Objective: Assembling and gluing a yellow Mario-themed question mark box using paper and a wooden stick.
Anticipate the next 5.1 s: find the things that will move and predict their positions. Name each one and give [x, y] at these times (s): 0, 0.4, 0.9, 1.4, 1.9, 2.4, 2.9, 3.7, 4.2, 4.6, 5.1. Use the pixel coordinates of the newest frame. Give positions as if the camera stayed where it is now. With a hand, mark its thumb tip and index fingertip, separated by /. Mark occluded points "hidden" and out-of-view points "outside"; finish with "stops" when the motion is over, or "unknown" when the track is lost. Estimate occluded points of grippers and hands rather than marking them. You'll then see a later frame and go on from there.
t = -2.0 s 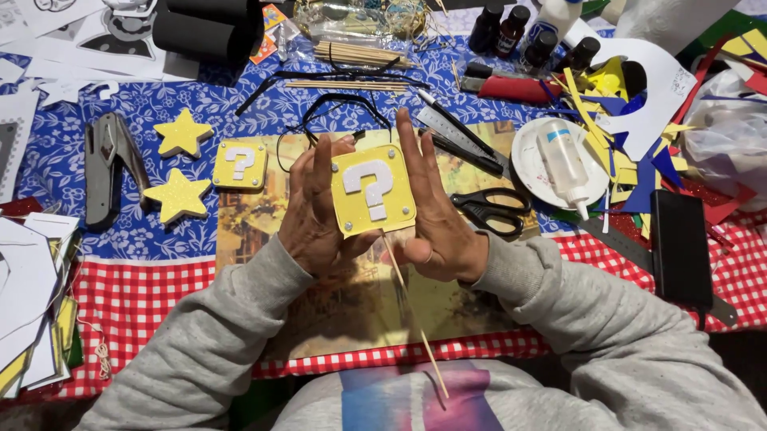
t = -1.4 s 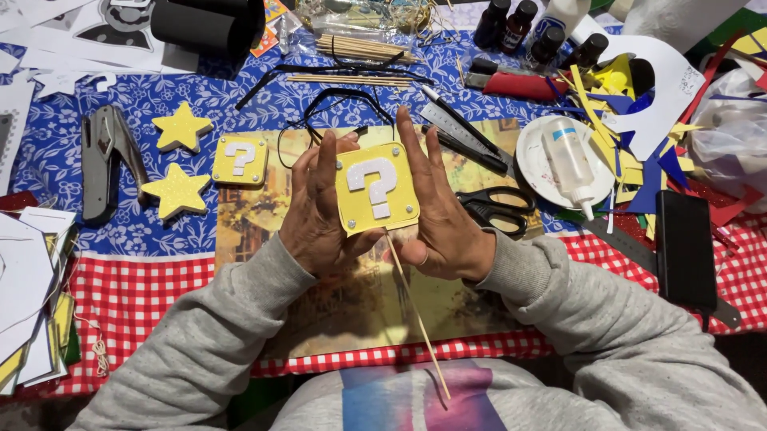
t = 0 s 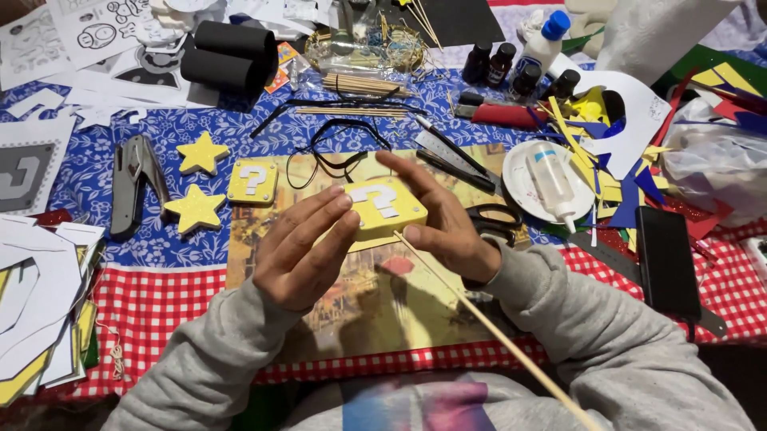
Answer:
large yellow question mark box: [383, 206] [372, 204] [378, 188] [379, 206] [305, 180] [315, 103] [323, 46] [311, 249] [334, 272] [319, 269] [331, 278]
wooden skewer stick: [497, 333] [503, 298] [420, 329] [412, 348] [384, 260] [383, 184] [383, 126] [431, 249] [456, 271] [491, 270] [469, 286]
left hand: [352, 226]/[352, 212] [338, 225]/[340, 205] [325, 237]/[292, 175] [364, 260]/[274, 172] [332, 217]/[258, 158] [357, 310]/[315, 243] [271, 249]/[245, 199] [337, 304]/[340, 181] [355, 314]/[362, 226] [354, 315]/[346, 230] [361, 321]/[354, 230]
right hand: [408, 236]/[380, 158] [398, 222]/[370, 172] [392, 230]/[395, 136] [390, 256]/[403, 132] [392, 260]/[363, 265] [425, 64]/[419, 68] [401, 139]/[394, 147] [433, 259]/[409, 244] [423, 278]/[393, 264] [478, 275]/[437, 260] [463, 298]/[425, 276]

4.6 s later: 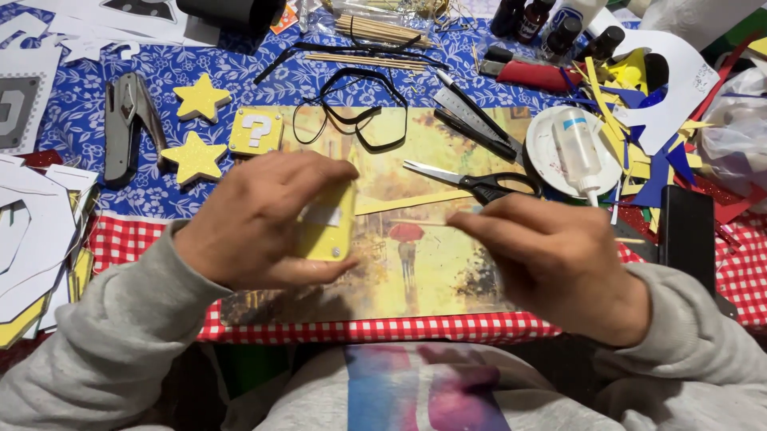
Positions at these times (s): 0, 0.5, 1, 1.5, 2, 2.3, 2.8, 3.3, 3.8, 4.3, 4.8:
large yellow question mark box: [324, 218] [336, 229] [343, 235] [340, 234] [349, 237] [351, 234] [352, 231] [341, 202] [376, 195] [384, 203] [387, 204]
wooden skewer stick: [509, 230] [483, 245] [492, 249] [493, 251] [489, 255] [486, 255] [483, 252] [449, 230] [494, 196] [502, 204] [506, 205]
left hand: [358, 269]/[354, 179] [366, 275]/[362, 178] [374, 281]/[373, 187] [373, 282]/[369, 186] [378, 283]/[377, 185] [380, 281]/[378, 183] [382, 276]/[379, 183] [349, 246]/[366, 161] [400, 232]/[397, 139] [406, 242]/[408, 144] [400, 246]/[408, 147]
right hand: [493, 235]/[451, 215] [475, 258]/[437, 232] [466, 259]/[417, 230] [468, 263]/[431, 235] [456, 261]/[412, 230] [454, 261]/[409, 227] [448, 258]/[408, 228] [440, 239]/[441, 197] [452, 316]/[427, 227] [444, 314]/[423, 218] [443, 308]/[430, 226]

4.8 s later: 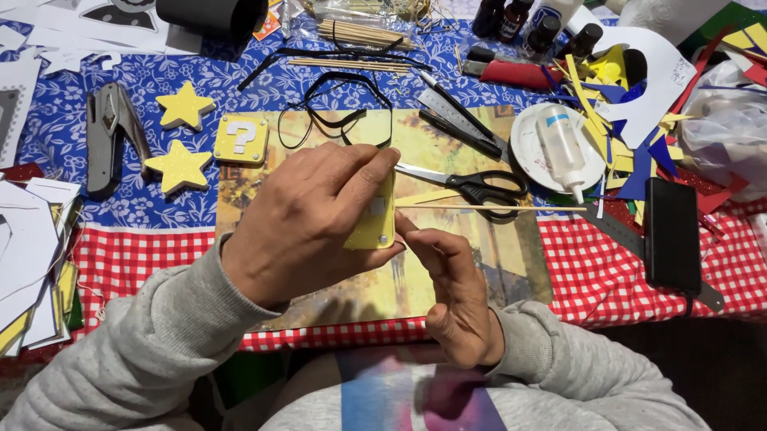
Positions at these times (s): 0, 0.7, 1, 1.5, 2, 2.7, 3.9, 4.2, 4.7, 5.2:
large yellow question mark box: [373, 210] [334, 184] [342, 176] [379, 83] [367, 97] [378, 103] [425, 20] outside [370, 111] [400, 188]
wooden skewer stick: [489, 207] [424, 211] [387, 215] [392, 215] [387, 221] [389, 225] [405, 147] [411, 150] [395, 223] [388, 311]
left hand: [388, 250]/[391, 153] [337, 211]/[365, 131] [353, 161]/[376, 143] [361, 202]/[347, 1] [367, 154]/[351, 38] [370, 161]/[364, 52] [332, 173]/[292, 50] [349, 139]/[284, 9] [363, 164]/[334, 59] [384, 232]/[386, 133]
right hand: [431, 311]/[417, 230] [471, 212]/[478, 186] [411, 253]/[405, 242] [390, 245]/[386, 241] [392, 254]/[391, 251] [397, 239]/[387, 236] [403, 177]/[398, 169] [410, 183]/[408, 179] [399, 262]/[401, 252] [421, 235]/[462, 118]

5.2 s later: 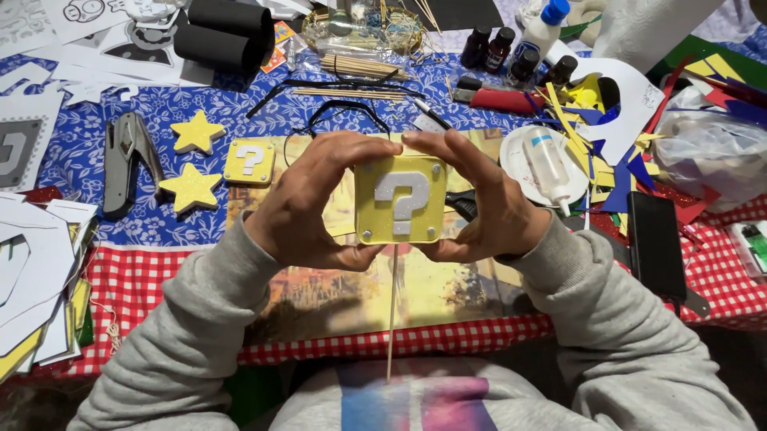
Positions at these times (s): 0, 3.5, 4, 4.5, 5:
long yellow paper strip: [342, 229] [342, 229] [342, 229] [342, 229] [370, 199]
left hand: [386, 241]/[388, 150] [258, 179]/[245, 147] [256, 173]/[272, 124] [259, 149]/[236, 96] [260, 164]/[223, 114]
right hand: [420, 244]/[454, 136] [486, 99]/[467, 58] [429, 286]/[407, 257] [424, 241]/[407, 224] [382, 229]/[379, 209]

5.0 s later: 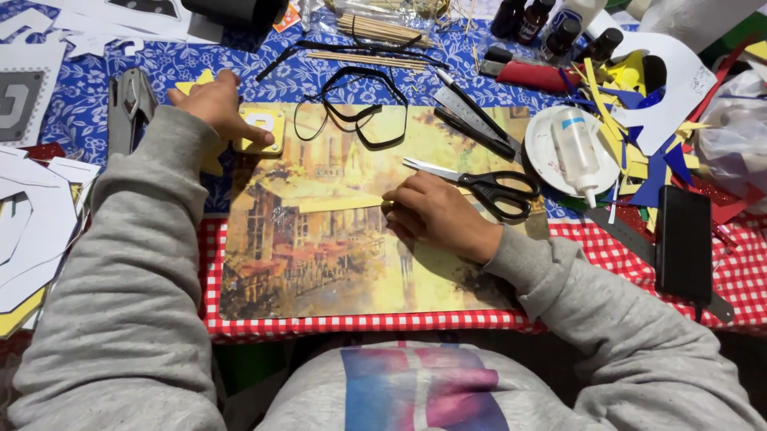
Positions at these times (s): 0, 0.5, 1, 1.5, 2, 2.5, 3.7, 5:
small yellow question mark box: [260, 131] [253, 128] [261, 111] [384, 150] [367, 151] [363, 139] [366, 146] [368, 150]
long yellow paper strip: [379, 200] [394, 218] [457, 160] [504, 156] [499, 127] [442, 174] [494, 183] [435, 189]
left hand: [268, 144]/[230, 87] [259, 142]/[203, 81] [258, 109]/[255, 89] [361, 139]/[375, 130] [353, 145]/[366, 143] [344, 133]/[361, 130] [347, 138]/[358, 138] [353, 142]/[365, 137]
right hand: [391, 224]/[388, 202] [397, 229]/[393, 206] [466, 172]/[457, 160] [502, 178]/[487, 152] [463, 124]/[476, 120] [432, 223]/[445, 201] [465, 209]/[479, 203] [429, 204]/[418, 190]

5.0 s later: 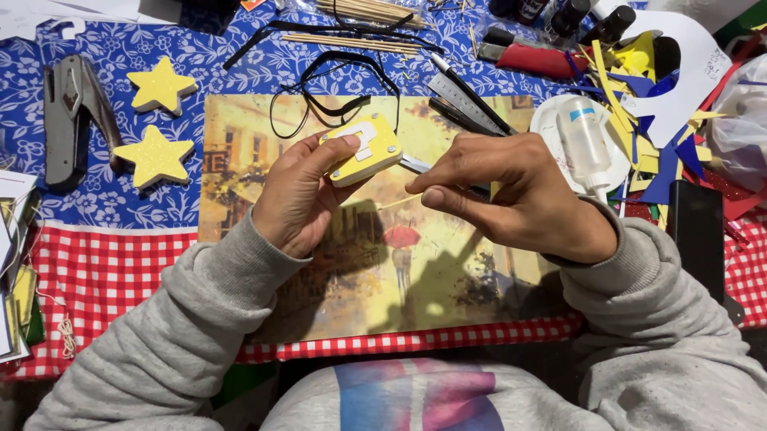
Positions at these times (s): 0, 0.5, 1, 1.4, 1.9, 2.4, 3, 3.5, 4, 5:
small yellow question mark box: [363, 148] [365, 150] [368, 152] [368, 155] [367, 156] [378, 165] [390, 171] [396, 165] [399, 177] [373, 181]
long yellow paper strip: [437, 189] [437, 172] [438, 168] [438, 168] [438, 168] [445, 170] [446, 196] [452, 193] [453, 185] [400, 159]
left hand: [345, 139]/[357, 133] [349, 141]/[359, 133] [353, 143]/[361, 133] [355, 148]/[355, 133] [356, 147]/[357, 130] [360, 153]/[357, 135] [382, 167]/[389, 150] [400, 215]/[370, 122] [413, 230]/[405, 201] [362, 193]/[339, 165]
right hand: [427, 202]/[416, 188] [413, 184]/[410, 163] [401, 180]/[411, 162] [392, 181]/[420, 168] [396, 180]/[423, 166] [397, 193]/[421, 97] [402, 210]/[416, 98] [405, 207]/[430, 85] [409, 205]/[412, 103] [422, 170]/[437, 175]

